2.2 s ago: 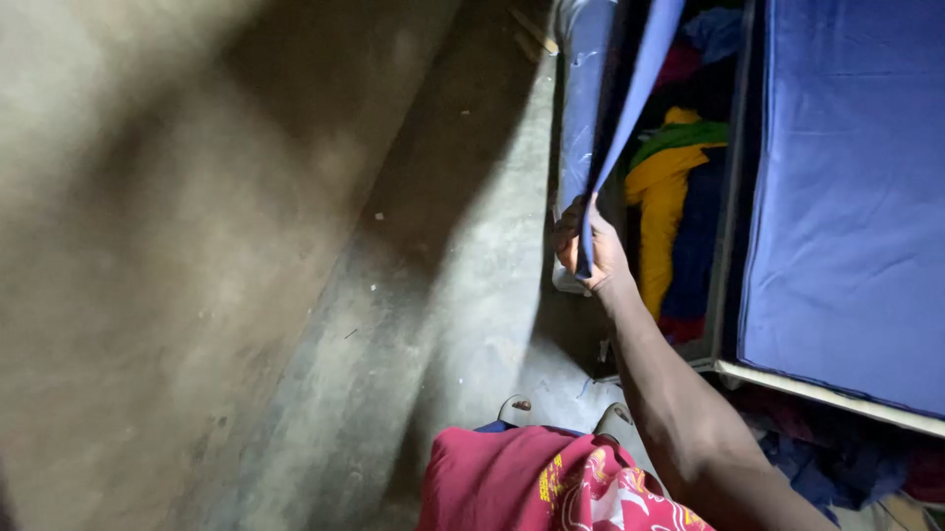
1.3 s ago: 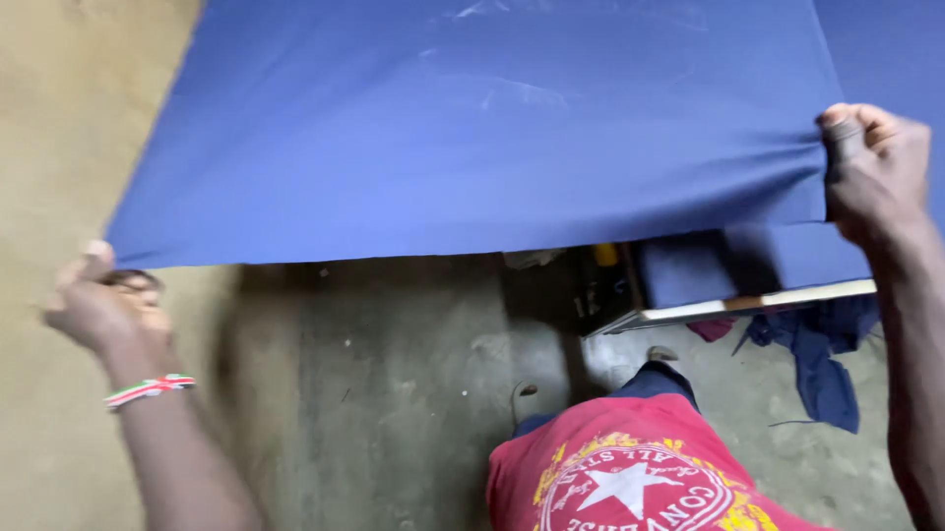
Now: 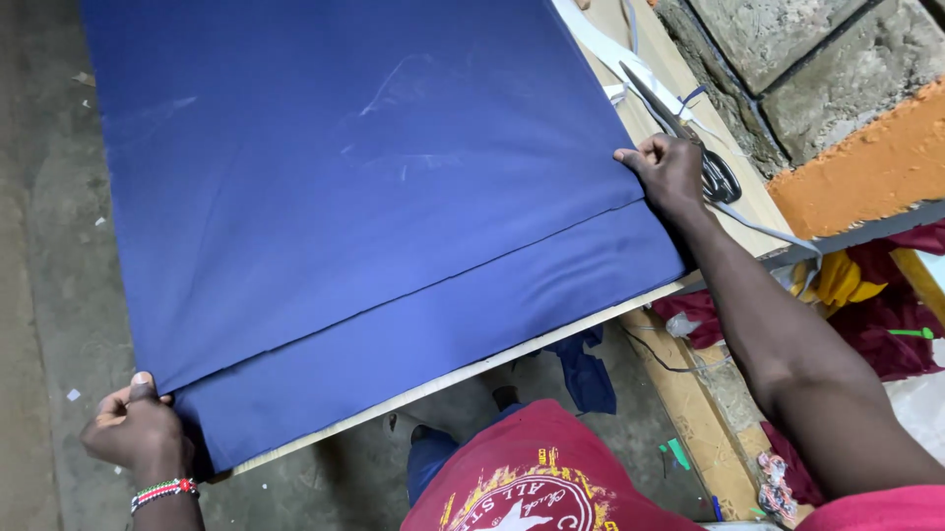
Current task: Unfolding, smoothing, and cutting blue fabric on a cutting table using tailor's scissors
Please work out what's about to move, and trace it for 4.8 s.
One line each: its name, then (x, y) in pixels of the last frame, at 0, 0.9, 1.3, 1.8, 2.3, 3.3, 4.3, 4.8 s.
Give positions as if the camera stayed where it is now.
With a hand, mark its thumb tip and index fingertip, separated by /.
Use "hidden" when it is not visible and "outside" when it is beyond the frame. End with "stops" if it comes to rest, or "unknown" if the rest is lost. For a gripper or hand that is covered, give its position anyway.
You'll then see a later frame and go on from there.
blue fabric sheet: (354, 155) (369, 177) (373, 205) (415, 222) (425, 228) (421, 232) (424, 227) (406, 231)
left hand: (141, 375)/(149, 392) (161, 398)/(153, 410) (164, 414)/(154, 426) (173, 430)/(168, 443) (177, 442)/(175, 463) (186, 456)/(179, 477) stops
right hand: (614, 150)/(639, 166) (644, 187)/(657, 188) (656, 206)/(669, 209) (663, 211)/(676, 213) (668, 217)/(682, 218) stops

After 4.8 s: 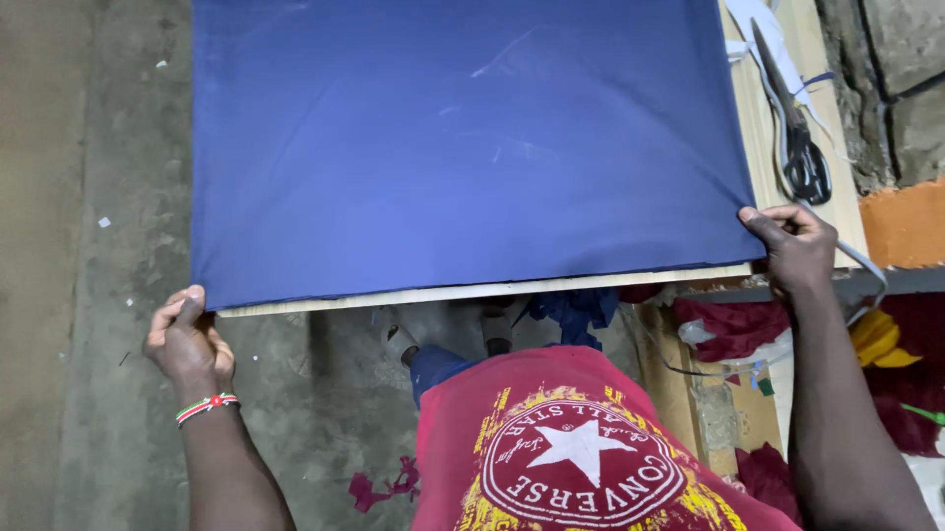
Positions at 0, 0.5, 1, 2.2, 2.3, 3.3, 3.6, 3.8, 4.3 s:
blue fabric sheet: (465, 145) (464, 147) (476, 153) (458, 107) stops
left hand: (201, 294)/(189, 311) (201, 300)/(185, 314) (192, 302)/(184, 319) (207, 301)/(191, 311) (194, 269)/(151, 269) (287, 167)/(259, 135) (268, 198)/(227, 162) (248, 212)/(213, 178) (250, 211)/(215, 176)
right hand: (745, 211)/(760, 217) (742, 213)/(757, 218) (748, 231)/(761, 230) (260, 313)/(235, 254) (258, 311)/(233, 254) (582, 158)/(622, 114) (607, 155)/(661, 121) (608, 159)/(662, 122) (627, 167)/(675, 128)

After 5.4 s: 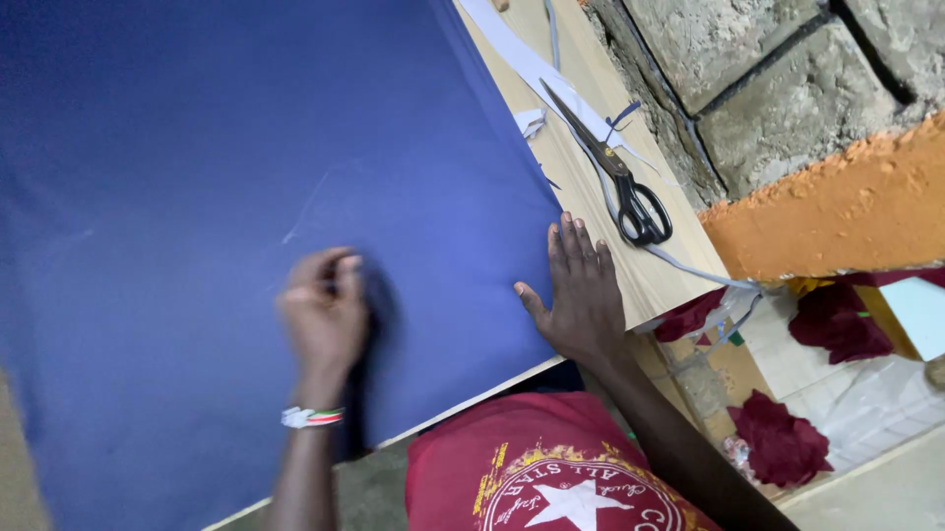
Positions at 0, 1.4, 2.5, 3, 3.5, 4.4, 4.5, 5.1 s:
blue fabric sheet: (266, 229) (274, 209) (254, 208) (259, 204) (253, 209) (253, 209) (255, 209) (258, 225)
left hand: (353, 266)/(351, 260) (521, 229)/(526, 228) (528, 186)/(516, 212) (528, 197)/(512, 218) (519, 201)/(507, 215) stops
right hand: (515, 286)/(551, 228) (532, 198)/(542, 177) (519, 228)/(532, 202) (528, 240)/(528, 214) (532, 208)/(536, 200) (529, 211)/(532, 206) (529, 209)/(530, 206) (550, 206)/(551, 200)

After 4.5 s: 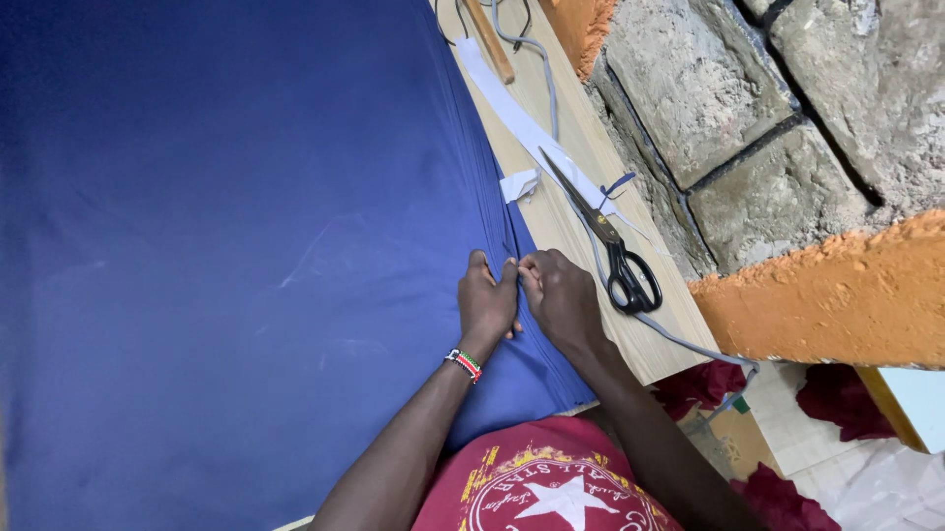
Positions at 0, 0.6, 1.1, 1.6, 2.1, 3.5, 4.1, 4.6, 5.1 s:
blue fabric sheet: (258, 254) (260, 269) (258, 279) (260, 276) (260, 276) (257, 269) stops
left hand: (512, 265)/(504, 277) (513, 264)/(504, 277) (514, 263)/(504, 276) (514, 262)/(504, 276) (511, 262)/(503, 275) (516, 273)/(516, 224) (508, 268)/(513, 259) stops
right hand: (523, 270)/(524, 267) (545, 268)/(546, 262) (524, 287)/(526, 279) (533, 281)/(530, 280) (522, 284)/(528, 277) (529, 286)/(527, 284) (531, 273)/(535, 263) (525, 283)/(521, 268) (536, 276)/(547, 267)

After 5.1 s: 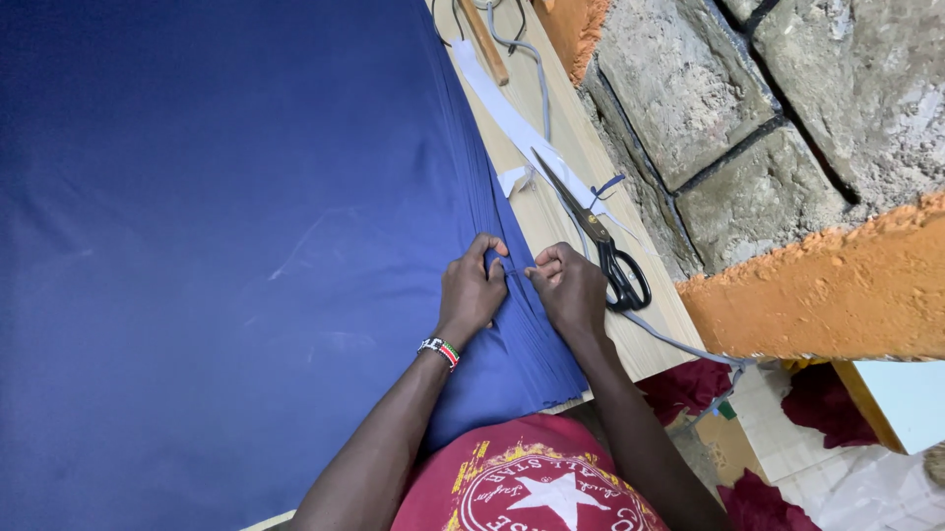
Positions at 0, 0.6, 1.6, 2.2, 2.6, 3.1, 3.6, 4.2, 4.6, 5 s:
left hand: (500, 264)/(507, 255) (500, 263)/(505, 239) (499, 263)/(497, 222) (499, 263)/(509, 247) (501, 265)/(507, 250) (500, 265)/(506, 251) (499, 264)/(509, 240) (499, 263)/(510, 258) (497, 262)/(513, 254) (497, 262)/(488, 208)
right hand: (529, 274)/(540, 265) (521, 288)/(524, 287) (533, 289)/(548, 270) (522, 292)/(524, 282) (522, 281)/(527, 282) (528, 278)/(536, 276) (532, 285)/(528, 284) (541, 288)/(544, 288) (520, 289)/(526, 290) (536, 287)/(544, 296)

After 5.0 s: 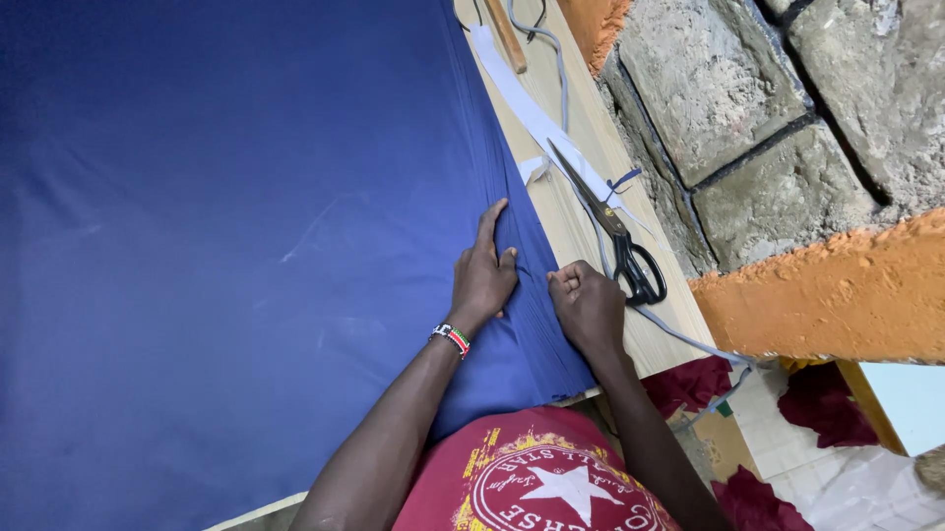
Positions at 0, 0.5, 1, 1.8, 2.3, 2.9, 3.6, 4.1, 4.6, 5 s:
left hand: (513, 253)/(506, 198) (517, 253)/(482, 197) (508, 253)/(485, 216) (509, 254)/(491, 198) (502, 251)/(489, 204) (500, 252)/(485, 203) (502, 255)/(482, 211) stops
right hand: (549, 280)/(556, 289) (525, 286)/(532, 281) (523, 285)/(528, 282) (525, 281)/(529, 281) (554, 277)/(562, 277) (523, 287)/(527, 288) (558, 285)/(564, 290) (523, 291)/(526, 291) stops

